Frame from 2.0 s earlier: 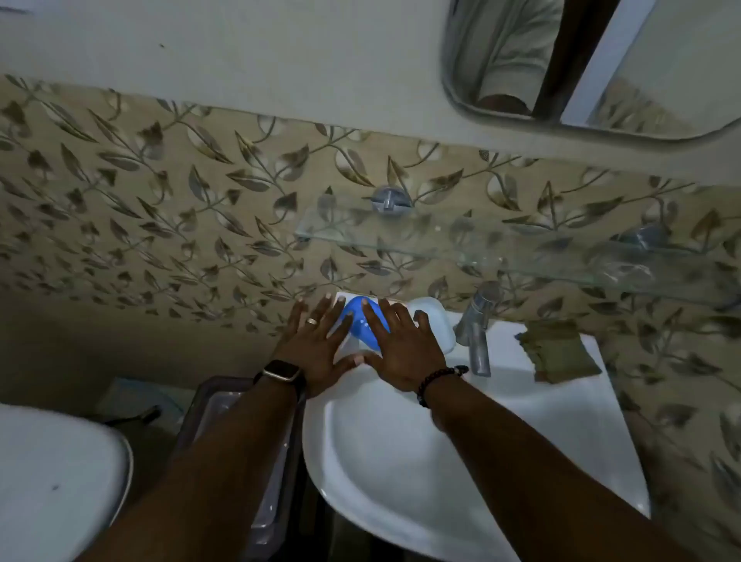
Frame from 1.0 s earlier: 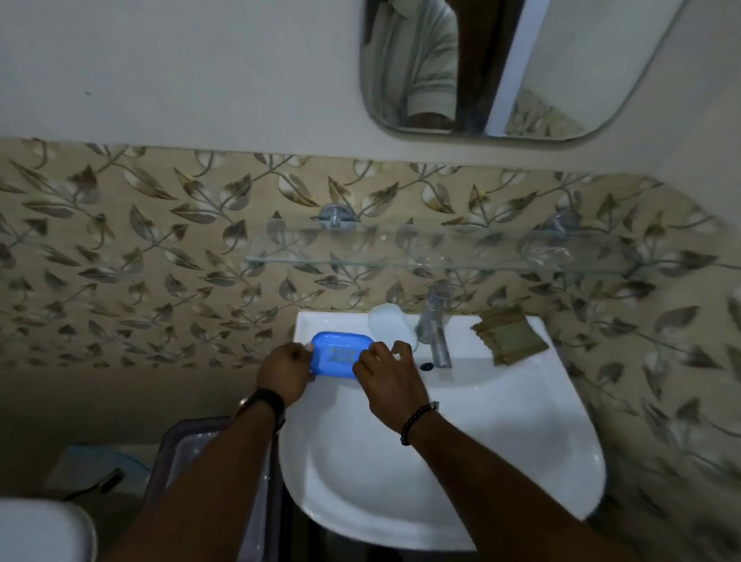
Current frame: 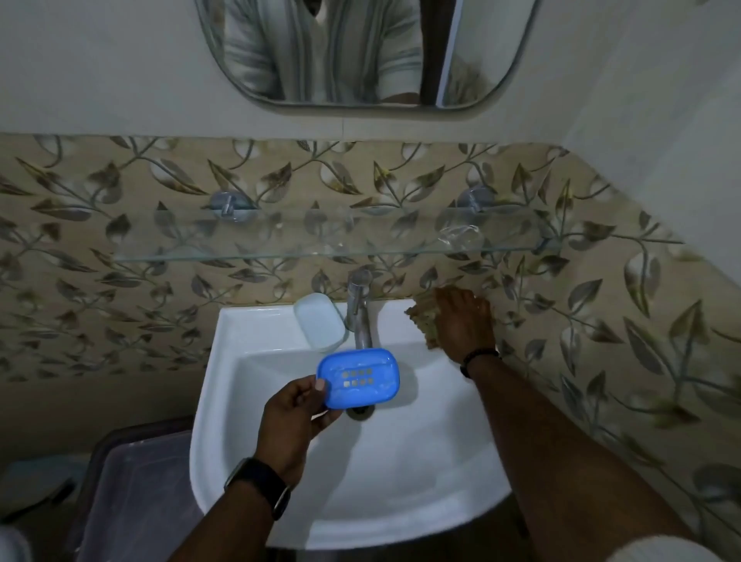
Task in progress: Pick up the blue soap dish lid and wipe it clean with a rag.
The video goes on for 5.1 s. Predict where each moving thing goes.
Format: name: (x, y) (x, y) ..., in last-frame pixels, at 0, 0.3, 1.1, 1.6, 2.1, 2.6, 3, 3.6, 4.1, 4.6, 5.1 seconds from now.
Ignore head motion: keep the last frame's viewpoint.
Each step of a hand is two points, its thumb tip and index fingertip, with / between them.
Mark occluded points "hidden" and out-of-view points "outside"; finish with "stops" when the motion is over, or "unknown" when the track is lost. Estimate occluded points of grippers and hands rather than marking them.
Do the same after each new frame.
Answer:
blue soap dish lid: (358, 378) (355, 379) (334, 386) (333, 383) (330, 371) (323, 370) (318, 363) (309, 362) (338, 346) (317, 371) (320, 400)
olive-green rag: (426, 315) (430, 316) (339, 367) (351, 372) (353, 360) (323, 362) (323, 365) (322, 361) (306, 354) (359, 372) (298, 371)
left hand: (322, 384)/(329, 384) (318, 389)/(324, 386) (302, 391)/(311, 384) (301, 389)/(310, 382) (300, 375)/(306, 371) (300, 367)/(315, 363) (284, 367)/(290, 360) (276, 367)/(282, 361) (292, 358)/(300, 351) (287, 363)/(289, 339) (326, 385)/(329, 360)
right hand: (451, 323)/(442, 296) (434, 345)/(440, 323) (365, 397)/(345, 371) (364, 377)/(350, 371) (362, 381)/(351, 375) (330, 378)/(314, 370) (352, 381)/(339, 370) (351, 373)/(336, 359) (314, 382)/(295, 360) (347, 393)/(338, 362) (326, 378)/(310, 360)

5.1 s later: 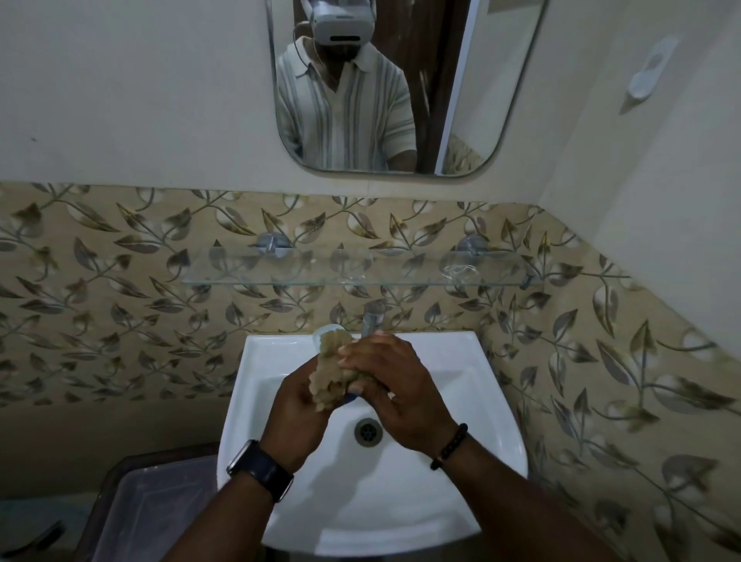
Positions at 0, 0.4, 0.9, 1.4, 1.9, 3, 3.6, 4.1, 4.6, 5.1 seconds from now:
blue soap dish lid: (350, 395) (373, 367) (383, 372) (386, 349) (396, 369) (372, 339) (392, 360) (389, 346) (340, 334) (284, 341)
olive-green rag: (333, 370) (417, 329) (420, 348) (421, 327) (420, 347) (407, 382) (423, 393) (407, 404) (366, 377) (299, 367)
left hand: (355, 381)/(357, 362) (331, 366)/(341, 376) (347, 379)/(370, 377) (357, 359)/(366, 358) (368, 372)/(381, 373) (336, 354)/(349, 350) (362, 370)/(374, 351) (361, 364)/(366, 357) (312, 354)/(320, 346) (253, 352)/(246, 349)
right hand: (357, 373)/(344, 359) (417, 337)/(413, 327) (401, 355)/(401, 340) (434, 349)/(431, 331) (435, 363)/(418, 341) (426, 382)/(412, 373) (418, 367)/(420, 349) (398, 381)/(408, 370) (362, 358)/(363, 342) (303, 358)/(301, 343)

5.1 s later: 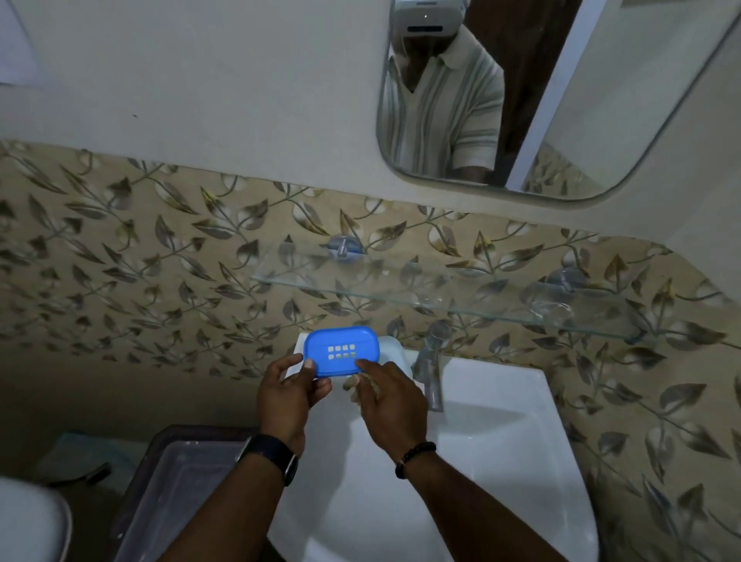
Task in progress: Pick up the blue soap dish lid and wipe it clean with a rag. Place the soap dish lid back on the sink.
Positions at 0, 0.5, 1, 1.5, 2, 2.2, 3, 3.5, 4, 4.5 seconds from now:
blue soap dish lid: (342, 351) (331, 356) stops
olive-green rag: (355, 386) (334, 390) (334, 390) (353, 388) (452, 379) (496, 397) (524, 387) (507, 380) (522, 381) (521, 383)
left hand: (311, 360)/(303, 355) (317, 365)/(301, 354) (319, 373)/(297, 352) (344, 384)/(349, 381) (439, 357)/(440, 359) (479, 373)/(477, 371) (511, 379)/(518, 376) (498, 401)/(517, 399) (528, 389)/(544, 370) (501, 379)/(505, 344)
right hand: (362, 377)/(360, 359) (339, 375)/(341, 359) (339, 377)/(347, 355) (358, 355)/(359, 349) (472, 375)/(481, 358) (523, 394)/(528, 388) (552, 371)/(553, 369) (532, 390)/(525, 383) (549, 385)/(556, 374) (517, 366)/(534, 341)

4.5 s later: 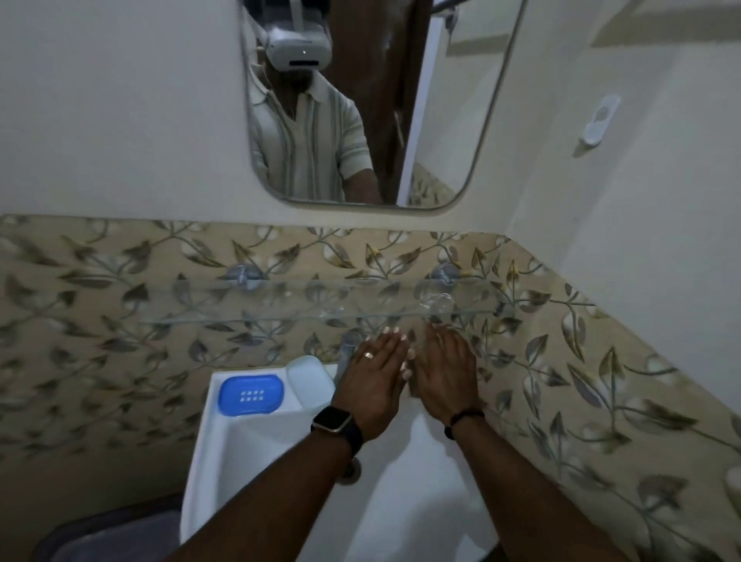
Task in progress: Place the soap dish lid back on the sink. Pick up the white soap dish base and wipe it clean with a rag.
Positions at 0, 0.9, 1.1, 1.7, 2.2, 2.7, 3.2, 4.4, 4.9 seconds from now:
white soap dish base: (310, 380) (310, 380) (310, 380) (309, 375) (313, 395) (308, 453) (319, 433) (339, 433) (316, 440)
left hand: (405, 366)/(404, 335) (281, 395)/(274, 364) (292, 401)/(289, 371) (308, 414)/(307, 388) (308, 434)/(304, 404) (302, 459)/(293, 437) (311, 436)/(311, 410) (301, 430)/(312, 423) (282, 436)/(291, 429)
right hand: (416, 352)/(429, 328) (310, 395)/(310, 363) (327, 404)/(314, 388) (323, 409)/(319, 414) (323, 442)/(313, 433) (323, 470)/(324, 479) (323, 461)/(321, 460) (409, 386)/(423, 342) (429, 388)/(415, 364)

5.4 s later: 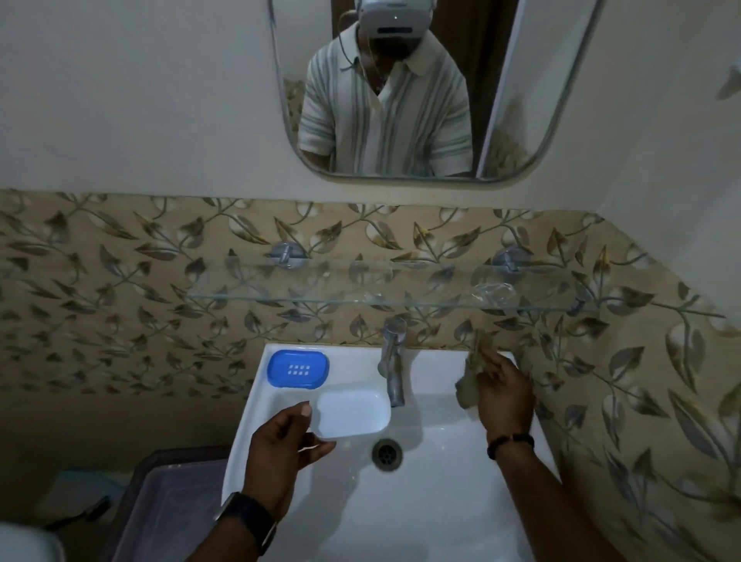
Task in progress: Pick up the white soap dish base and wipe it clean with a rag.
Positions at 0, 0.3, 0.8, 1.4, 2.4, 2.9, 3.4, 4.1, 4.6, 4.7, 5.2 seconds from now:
white soap dish base: (351, 413) (376, 414) (361, 410) (356, 398) (370, 396) (368, 395) (358, 447) (354, 416) (363, 390) (364, 382) (386, 447)
olive-green rag: (474, 373) (337, 429) (322, 446) (316, 427) (353, 416) (338, 420) (377, 423) (357, 384) (416, 384) (418, 391) (390, 382)
left hand: (307, 408)/(318, 407) (320, 415)/(337, 413) (311, 408)/(334, 406) (305, 403)/(327, 397) (336, 397)/(355, 395) (331, 393)/(348, 395) (320, 393)/(348, 386) (342, 397)/(355, 384) (333, 385)/(341, 370) (333, 389)/(345, 362) (356, 421)/(382, 428)
right hand: (481, 371)/(481, 350) (328, 466)/(327, 438) (310, 486)/(318, 430) (313, 450)/(313, 431) (374, 430)/(359, 398) (331, 449)/(332, 418) (350, 457)/(345, 425) (381, 415)/(372, 373) (421, 381)/(417, 360) (426, 381)/(417, 358) (405, 389)/(390, 369)

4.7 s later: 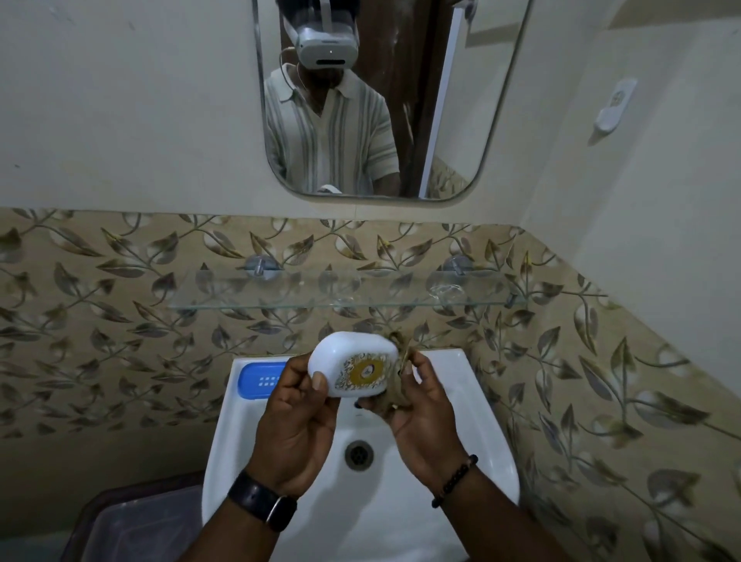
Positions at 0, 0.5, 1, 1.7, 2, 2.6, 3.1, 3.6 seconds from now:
white soap dish base: (353, 364) (372, 423) (344, 371) (359, 392) (356, 392) (349, 402) (327, 386) (326, 383)
olive-green rag: (395, 373) (372, 367) (364, 366) (379, 428) (398, 416) (401, 415) (425, 410) (440, 409)
left hand: (329, 370)/(335, 350) (346, 402)/(366, 410) (348, 381)/(355, 371) (358, 423)/(371, 422) (348, 420)/(342, 417) (335, 437)/(326, 438) (316, 418)/(311, 419) (310, 397)/(307, 398)
right hand: (401, 364)/(391, 347) (385, 371)/(370, 357) (368, 408)/(370, 369) (374, 396)/(374, 388) (388, 403)/(398, 407) (398, 407)/(402, 412) (425, 402)/(426, 405) (437, 402)/(440, 403)

